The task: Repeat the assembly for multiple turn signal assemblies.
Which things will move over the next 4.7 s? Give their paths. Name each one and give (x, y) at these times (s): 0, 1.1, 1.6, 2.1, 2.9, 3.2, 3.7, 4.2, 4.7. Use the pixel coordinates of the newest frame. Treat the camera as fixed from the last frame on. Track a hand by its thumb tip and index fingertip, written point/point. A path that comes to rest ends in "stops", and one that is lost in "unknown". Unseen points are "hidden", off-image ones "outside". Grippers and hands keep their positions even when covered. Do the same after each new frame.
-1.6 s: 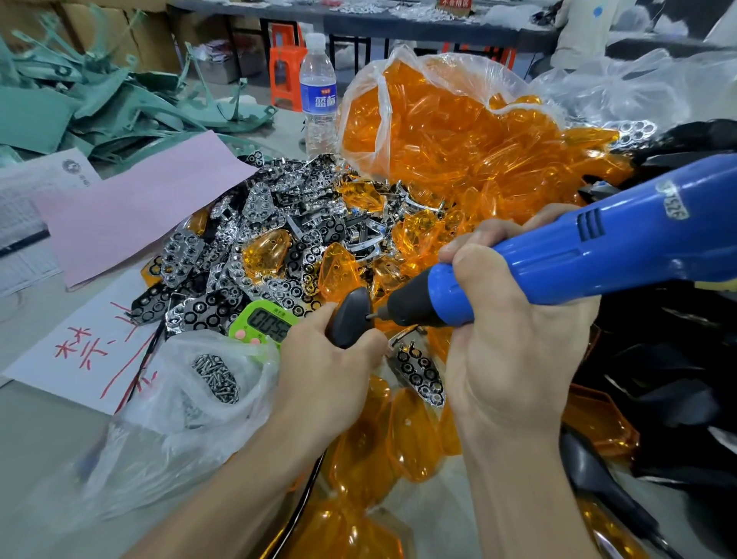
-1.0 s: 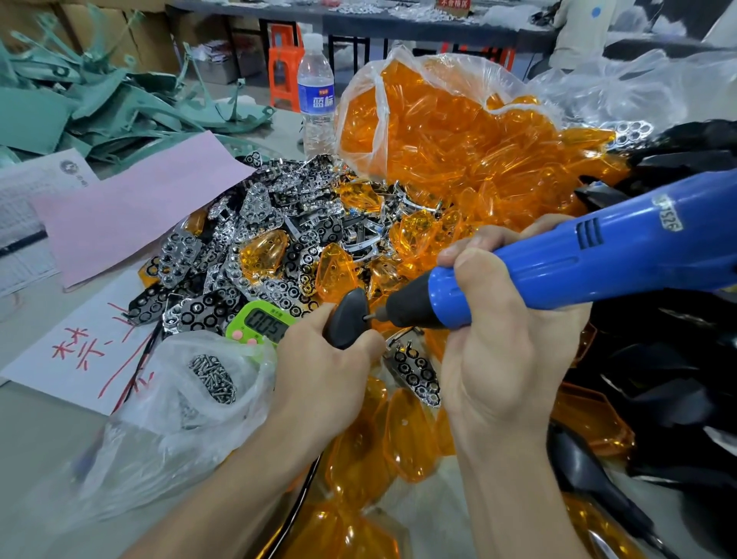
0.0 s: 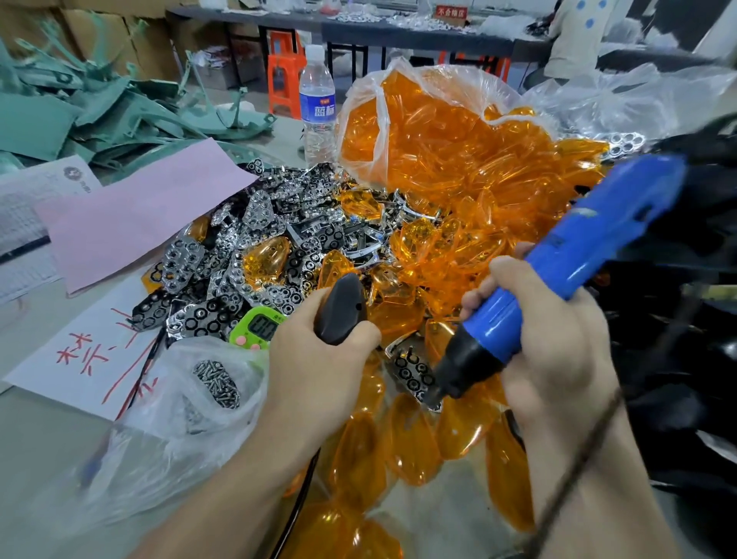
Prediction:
blue electric screwdriver: (555, 274) (404, 352) stops
assembled turn signal with amber lens and cable: (340, 311) (352, 279) (646, 364) (615, 430) (565, 403) (587, 426) stops
black turn signal housing with wire: hidden hidden hidden hidden hidden hidden (547, 297) (545, 306) (583, 210)
left hand: (370, 326)/(351, 334) (396, 281)/(392, 286) (638, 345)/(663, 304) (647, 427)/(592, 378) (474, 330)/(510, 327) (405, 306)/(427, 306) (285, 252)/(314, 247) (298, 265)/(324, 261) (383, 266)/(407, 261)
right hand: (486, 263)/(502, 258) (416, 328)/(418, 307) (654, 444)/(608, 425) (670, 493)/(665, 448) (560, 403)/(545, 365) (529, 318)/(521, 281) (562, 301)/(547, 275) (558, 300)/(536, 288) (573, 229)/(563, 204)

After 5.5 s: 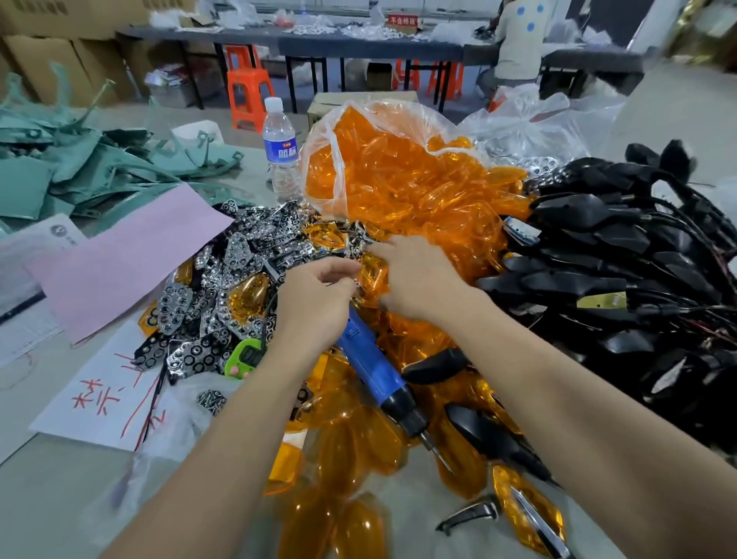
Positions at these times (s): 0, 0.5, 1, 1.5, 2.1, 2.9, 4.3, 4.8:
amber lens: (372, 277) (356, 252) (311, 308) (315, 324) (372, 382) (378, 393) (368, 421) (364, 415)
chrome trim strip: hidden hidden hidden (379, 214) (408, 389) (394, 405) (391, 467) (387, 448)
left hand: (351, 281)/(369, 265) (366, 268)/(377, 249) (316, 316)/(322, 308) (321, 328)/(327, 322) (368, 398)/(381, 379) (386, 423)/(396, 401) (391, 418)/(381, 431) (386, 408)/(375, 430)
right hand: (377, 295)/(375, 256) (366, 227)/(363, 256) (392, 241)/(382, 236) (377, 227)/(375, 232) (411, 376)/(414, 366) (406, 410)/(389, 452) (391, 454)/(374, 451) (393, 450)/(376, 434)

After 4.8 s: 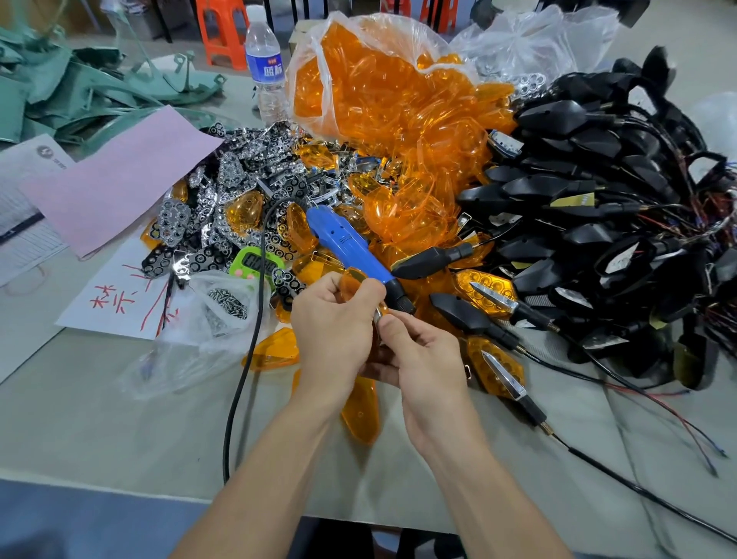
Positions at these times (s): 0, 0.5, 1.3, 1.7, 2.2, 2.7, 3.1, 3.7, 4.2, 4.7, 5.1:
amber lens: (357, 290) (377, 336) (397, 331) (398, 327) (387, 329) (394, 315) (397, 319) (395, 320) (386, 313) (398, 297) (394, 303)
chrome trim strip: (378, 316) (386, 335) (397, 357) (399, 353) (389, 303) (401, 297) (405, 301) hidden hidden (406, 294) (399, 306)
left hand: (377, 283)/(367, 302) (389, 295)/(377, 312) (386, 277)/(386, 292) (387, 273)/(387, 290) (376, 272)/(380, 292) (376, 279)/(386, 289) (381, 281)/(391, 288) (398, 282)/(405, 293) (389, 282)/(400, 290) (387, 265)/(396, 262) (382, 273)/(393, 286)
right hand: (383, 317)/(368, 306) (381, 320)/(370, 337) (391, 315)/(374, 319) (395, 310)/(378, 316) (386, 307)/(386, 299) (411, 305)/(409, 297) (417, 306)/(409, 289) (412, 306)/(403, 294) (409, 307)/(402, 291) (420, 295)/(399, 297) (420, 306)/(395, 301)

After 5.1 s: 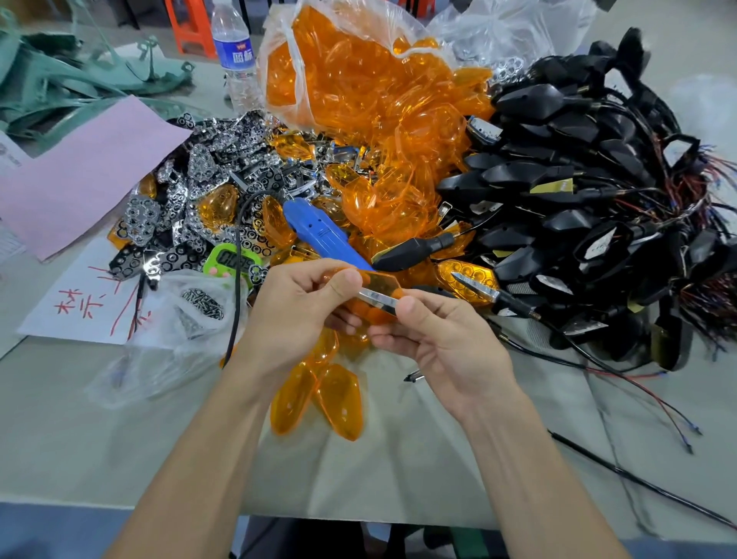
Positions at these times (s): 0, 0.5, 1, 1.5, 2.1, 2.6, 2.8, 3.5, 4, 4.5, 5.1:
amber lens: (372, 297) (374, 296) (362, 294) (363, 318) (362, 296) (378, 303) (380, 307) (361, 323) (363, 311) (373, 305) (374, 314)
chrome trim strip: (378, 300) (381, 310) (389, 301) (378, 306) (378, 306) (386, 312) (387, 318) (370, 330) (369, 319) (386, 313) (388, 318)
left hand: (359, 266)/(371, 280) (362, 287)/(368, 273) (392, 309)/(389, 276) (379, 305)/(379, 296) (381, 324)/(389, 265) (396, 315)/(397, 297) (395, 322)/(396, 299) (372, 338)/(378, 316) (371, 326)/(380, 284) (367, 307)/(385, 290) (371, 313)/(391, 303)
right hand: (398, 300)/(374, 295) (373, 330)/(380, 297) (382, 319)/(373, 292) (371, 316)/(373, 316) (384, 305)/(378, 291) (385, 321)/(387, 291) (381, 325)/(387, 301) (367, 343)/(371, 311) (377, 320)/(389, 294) (384, 313)/(397, 289) (386, 320)/(402, 295)

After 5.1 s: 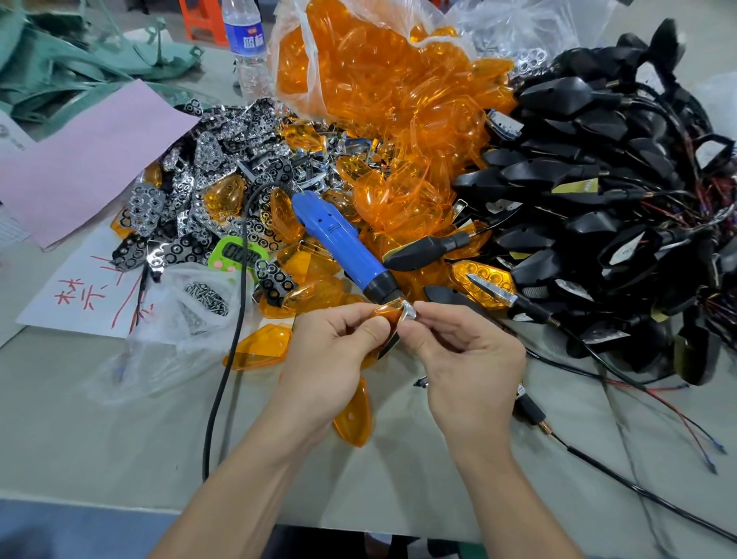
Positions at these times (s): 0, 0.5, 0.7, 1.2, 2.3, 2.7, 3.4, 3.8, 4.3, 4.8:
amber lens: (385, 317) (372, 327) (367, 324) (367, 317) (368, 303) (366, 304) (384, 367) (390, 351) (362, 357) (362, 357)
chrome trim strip: (400, 322) (391, 323) (388, 320) (375, 325) (392, 302) (387, 300) (388, 370) (392, 356) (360, 358) (360, 358)
left hand: (381, 316)/(402, 306) (401, 341)/(401, 320) (395, 338)/(397, 316) (376, 307)/(391, 296) (398, 324)/(404, 296) (392, 320)/(396, 291) (339, 321)/(347, 293) (375, 324)/(363, 269) (281, 232)/(299, 221) (214, 216)/(218, 191)
right hand: (397, 324)/(415, 298) (385, 320)/(377, 299) (383, 319)/(375, 299) (382, 303)/(378, 282) (381, 311)/(363, 288) (371, 300)/(357, 289) (395, 396)/(389, 374) (397, 387)/(402, 370) (376, 300)/(371, 277) (283, 192)/(276, 198)

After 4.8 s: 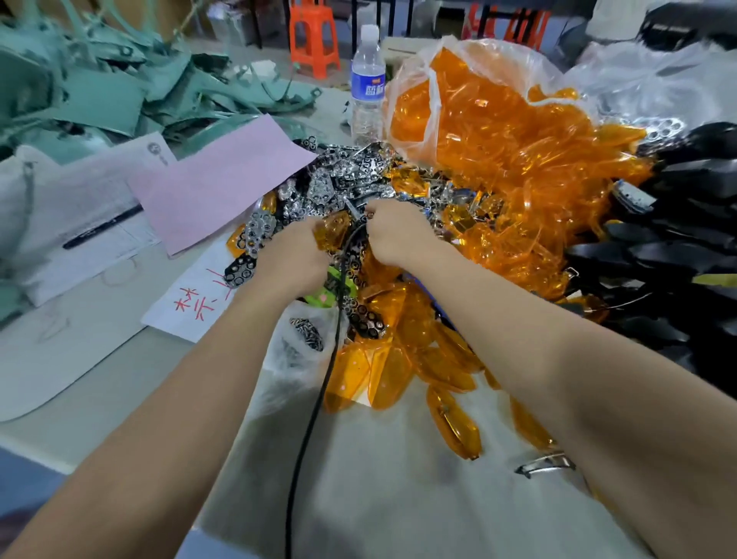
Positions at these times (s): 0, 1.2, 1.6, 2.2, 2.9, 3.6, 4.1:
black turn signal housing with white LED board: hidden hidden (681, 132) (539, 147) (473, 272) (484, 391) (489, 392)
left hand: (319, 250)/(326, 226) (397, 180)/(401, 165) (478, 203)/(491, 188) (532, 155)/(539, 117) (474, 274)/(492, 225) (488, 378)/(498, 326) (502, 402)/(522, 390)
right hand: (386, 235)/(379, 240) (633, 252)/(636, 230) (672, 138)/(670, 152) (553, 122)/(505, 137) (456, 345)/(489, 351) (501, 368)/(496, 360) (508, 355)/(508, 361)

